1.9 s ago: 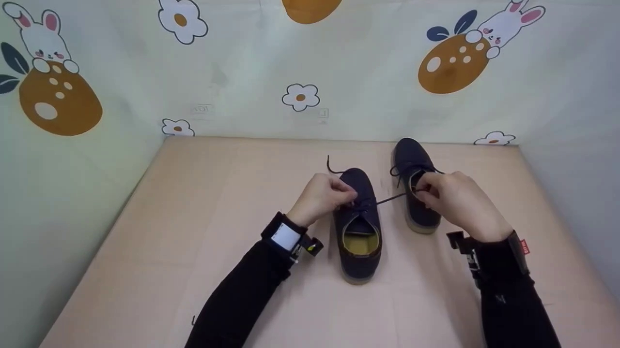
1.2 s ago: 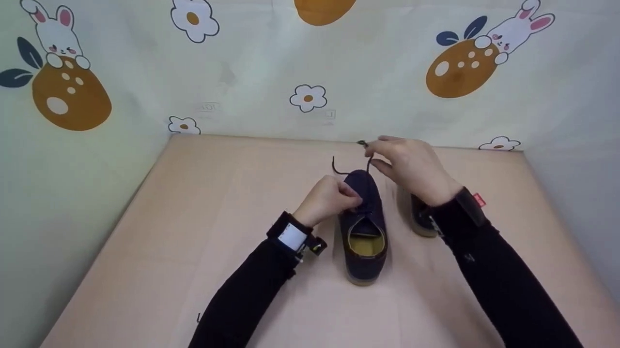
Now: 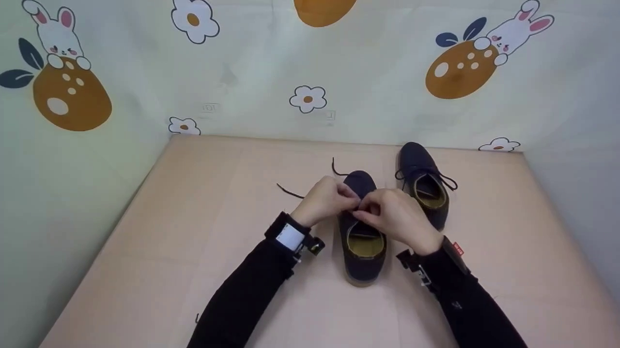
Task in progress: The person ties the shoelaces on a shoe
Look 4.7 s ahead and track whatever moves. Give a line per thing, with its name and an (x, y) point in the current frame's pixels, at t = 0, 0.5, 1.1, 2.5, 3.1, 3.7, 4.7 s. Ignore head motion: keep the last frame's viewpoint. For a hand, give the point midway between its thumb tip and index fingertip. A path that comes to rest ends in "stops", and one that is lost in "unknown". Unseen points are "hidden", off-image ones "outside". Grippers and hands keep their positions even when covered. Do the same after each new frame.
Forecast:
left hand: (355, 205) (353, 203) (349, 193) (348, 210) (336, 220) (314, 231) (328, 202)
right hand: (354, 216) (356, 214) (359, 212) (363, 208) (365, 206) stops

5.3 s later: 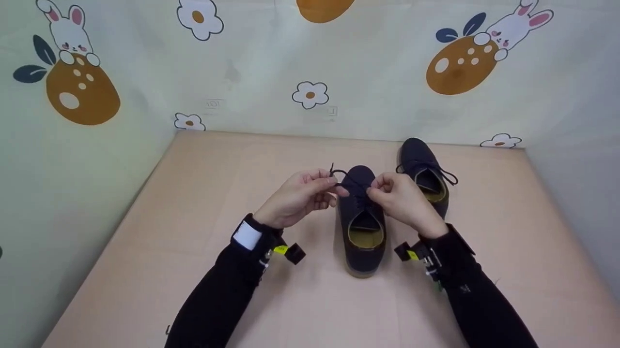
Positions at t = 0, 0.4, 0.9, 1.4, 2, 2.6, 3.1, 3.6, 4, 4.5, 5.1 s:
left hand: (331, 187) (346, 209) (348, 197) (354, 204) (356, 211) (355, 207) (359, 209) (358, 201) (359, 206) (352, 195) (356, 197)

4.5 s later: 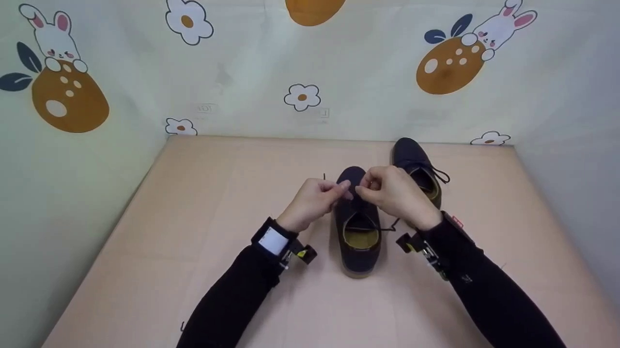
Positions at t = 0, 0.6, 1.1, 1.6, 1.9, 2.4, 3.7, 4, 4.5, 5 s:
left hand: (347, 197) (350, 198) (343, 200) (340, 201) (340, 201) (341, 202) (341, 202) (342, 203) (345, 210) (349, 212)
right hand: (357, 194) (364, 202) (384, 233) (370, 226) (368, 224) (366, 203) (360, 205) (366, 206) (367, 203) (363, 197)

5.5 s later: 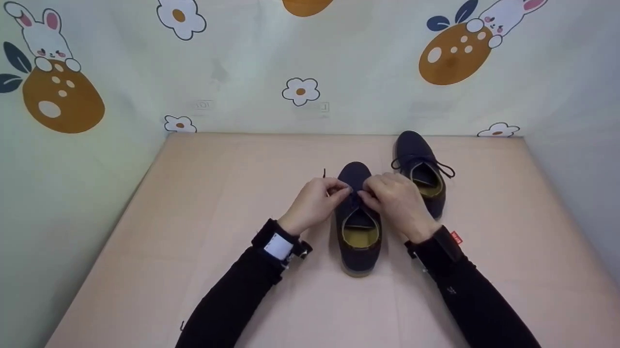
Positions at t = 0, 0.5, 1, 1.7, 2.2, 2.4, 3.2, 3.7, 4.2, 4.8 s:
left hand: (346, 193) (350, 198) (349, 198) (337, 196) (330, 203) (336, 208) (326, 204) (324, 205) (321, 207) (319, 208)
right hand: (361, 193) (358, 193) (355, 199) (375, 194) (386, 203) (382, 208) (391, 206) (392, 206) stops

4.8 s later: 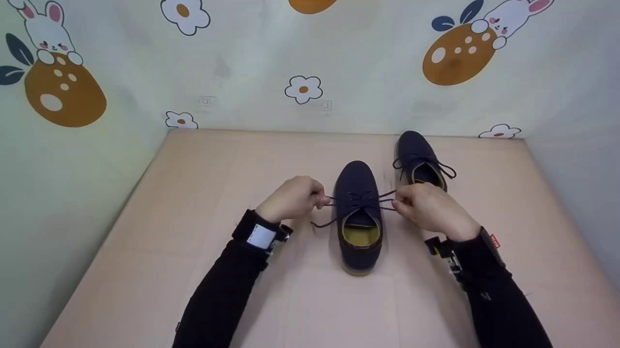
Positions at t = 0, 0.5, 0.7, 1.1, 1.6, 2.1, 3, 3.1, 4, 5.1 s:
left hand: (320, 207) (324, 203) (324, 203) (324, 205) (324, 205) (332, 199) stops
right hand: (397, 208) (385, 206) (384, 205) (392, 208) (396, 210) (391, 206) (391, 211) (391, 211) (382, 209) (392, 214)

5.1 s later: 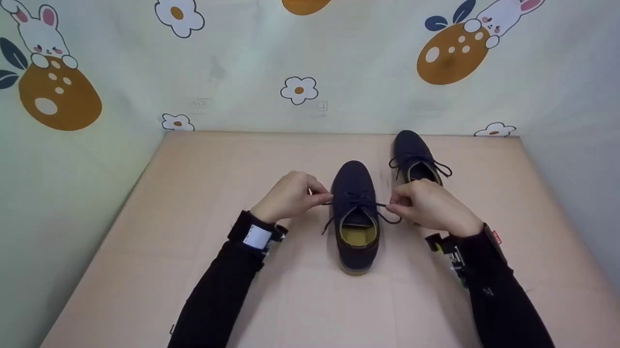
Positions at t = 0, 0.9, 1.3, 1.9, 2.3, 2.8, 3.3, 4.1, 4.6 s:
left hand: (327, 203) (320, 205) (319, 207) (318, 208) (316, 211) (316, 214) (317, 214) (320, 211) (334, 242)
right hand: (388, 214) (395, 216) (396, 216) (396, 218) (396, 219) (395, 220) (395, 219) (395, 213) (372, 239)

